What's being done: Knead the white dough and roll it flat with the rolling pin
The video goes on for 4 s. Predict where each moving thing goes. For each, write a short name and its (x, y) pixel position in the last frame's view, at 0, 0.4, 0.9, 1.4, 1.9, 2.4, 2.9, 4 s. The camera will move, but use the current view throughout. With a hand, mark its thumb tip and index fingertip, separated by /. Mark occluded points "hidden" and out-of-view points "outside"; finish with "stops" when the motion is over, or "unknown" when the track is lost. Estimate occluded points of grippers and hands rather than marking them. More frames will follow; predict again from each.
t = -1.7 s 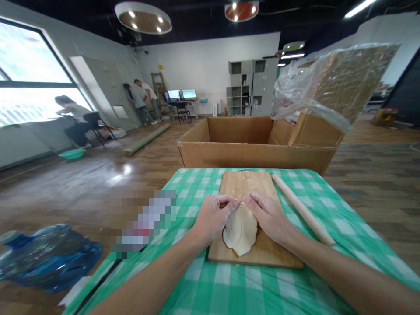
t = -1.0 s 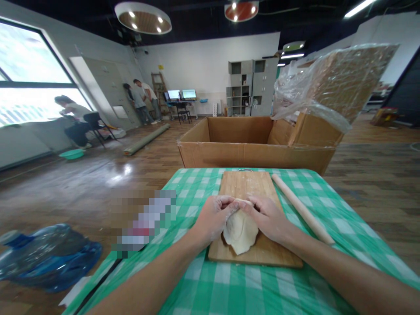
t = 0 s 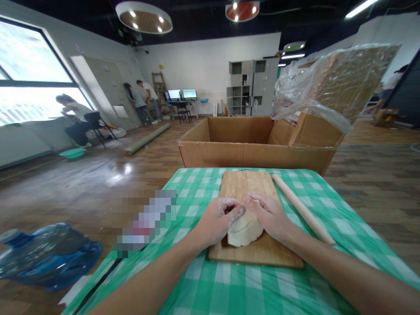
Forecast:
white dough: (245, 227) (245, 222) (243, 226) (245, 221) (244, 222) (246, 217) (248, 215) (248, 226)
left hand: (247, 209)/(244, 220) (247, 205)/(243, 218) (247, 207)/(247, 217) (247, 207)/(246, 216) (247, 208)/(246, 212) (244, 201)/(244, 208) (245, 203)/(245, 211) (252, 214)/(246, 218)
right hand: (246, 199)/(253, 213) (252, 192)/(251, 209) (245, 200)/(249, 215) (247, 197)/(251, 211) (245, 199)/(251, 214) (248, 197)/(254, 212) stops

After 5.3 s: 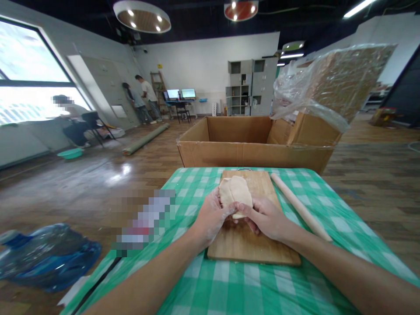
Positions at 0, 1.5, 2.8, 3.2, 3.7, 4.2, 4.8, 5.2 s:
white dough: (236, 195) (248, 193) (243, 199) (242, 193) (242, 195) (244, 204) stops
left hand: (245, 205)/(238, 190) (248, 207)/(245, 209) (250, 206)/(250, 213) (239, 194)/(243, 201) (233, 190)/(240, 194) (246, 203)/(245, 202) (237, 193)/(245, 201) (234, 191)/(244, 199)
right hand: (240, 204)/(244, 222) (241, 207)/(244, 215) (242, 204)/(243, 215) (250, 190)/(246, 209) (250, 190)/(246, 202) (241, 205)/(240, 210) (245, 196)/(243, 211) (252, 191)/(244, 207)

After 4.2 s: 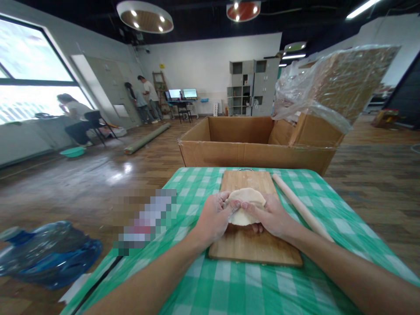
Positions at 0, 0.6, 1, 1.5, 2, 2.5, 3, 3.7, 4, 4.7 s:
white dough: (246, 204) (246, 204) (245, 204) (246, 214) (246, 214) (246, 222) (245, 226) (243, 219) (242, 215) (235, 202)
left hand: (248, 203)/(247, 203) (239, 193)/(246, 202) (236, 191)/(246, 200) (244, 198)/(243, 209) (243, 199)/(247, 206) (243, 200)/(242, 212) (243, 203)/(243, 214) (245, 200)/(240, 206) (241, 198)/(234, 205) (229, 189)/(228, 197)
right hand: (243, 205)/(241, 210) (247, 196)/(245, 211) (254, 191)/(246, 207) (242, 206)/(244, 209) (246, 200)/(250, 209) (245, 202)/(249, 209) (240, 213)/(248, 217) (246, 200)/(246, 211) (246, 198)/(246, 210) (245, 198)/(244, 208)

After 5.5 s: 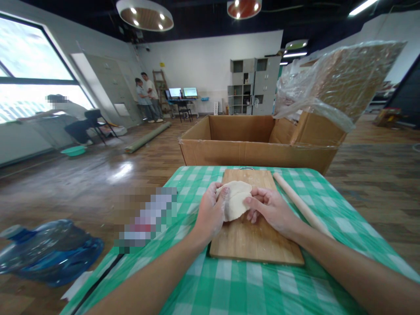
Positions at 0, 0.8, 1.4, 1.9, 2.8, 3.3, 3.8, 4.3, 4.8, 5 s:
white dough: (236, 199) (246, 204) (241, 199) (246, 202) (247, 200) (239, 194) (236, 198) (237, 196) (240, 199) (241, 200)
left hand: (230, 187)/(228, 190) (244, 198)/(246, 197) (240, 193)/(243, 193) (243, 197)/(246, 196) (247, 200)/(246, 200) (240, 193)/(240, 195) (232, 194)/(237, 197) (240, 193)/(243, 192) (241, 195)/(240, 188) (242, 196)/(241, 192)
right hand: (246, 197)/(245, 201) (249, 197)/(248, 202) (247, 197)/(248, 206) (251, 191)/(243, 197) (248, 197)/(247, 195) (247, 202)/(242, 186) (252, 207)/(237, 194) (247, 203)/(242, 189) (244, 209)/(251, 212) (243, 211)/(249, 212)

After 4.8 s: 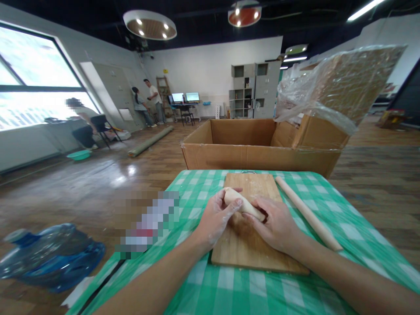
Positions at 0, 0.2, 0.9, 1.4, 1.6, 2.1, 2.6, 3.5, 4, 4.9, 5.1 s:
white dough: (242, 204) (244, 205) (246, 205) (252, 214) (253, 210) (252, 216) (270, 194) (250, 208) (254, 208) stops
wooden rolling pin: (306, 211) (306, 211) (306, 211) (306, 211) (306, 211) (306, 211) (306, 211) (306, 211) (306, 211) (259, 211) (259, 211)
left hand: (243, 200)/(242, 192) (244, 201)/(243, 197) (242, 198)/(244, 199) (250, 204)/(251, 204) (257, 215)/(254, 216) (254, 211)/(251, 217) (222, 183)/(224, 205) (252, 222)/(255, 204) (251, 223)/(255, 206) (234, 198)/(235, 185) (237, 202)/(240, 196)
right hand: (247, 214)/(254, 217) (246, 216)/(252, 218) (250, 207)/(253, 218) (251, 200)/(249, 212) (254, 197)/(251, 208) (254, 193)/(254, 207) (270, 174)/(269, 186) (253, 216)/(246, 197) (310, 208)/(331, 217) (290, 219)/(286, 213) (283, 215)/(282, 214)

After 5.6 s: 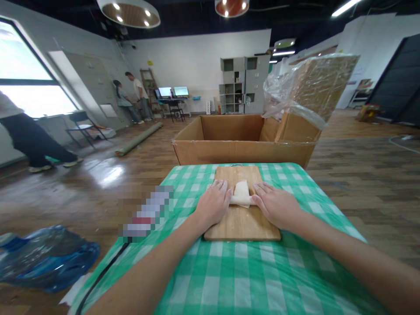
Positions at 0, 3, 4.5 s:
wooden rolling pin: (242, 200) (240, 188) (239, 178)
left hand: (231, 193)/(230, 186) (231, 184)/(231, 183) (233, 165)/(230, 163)
right hand: (255, 199)/(251, 187) (245, 184)/(247, 177) (244, 167)/(246, 168)

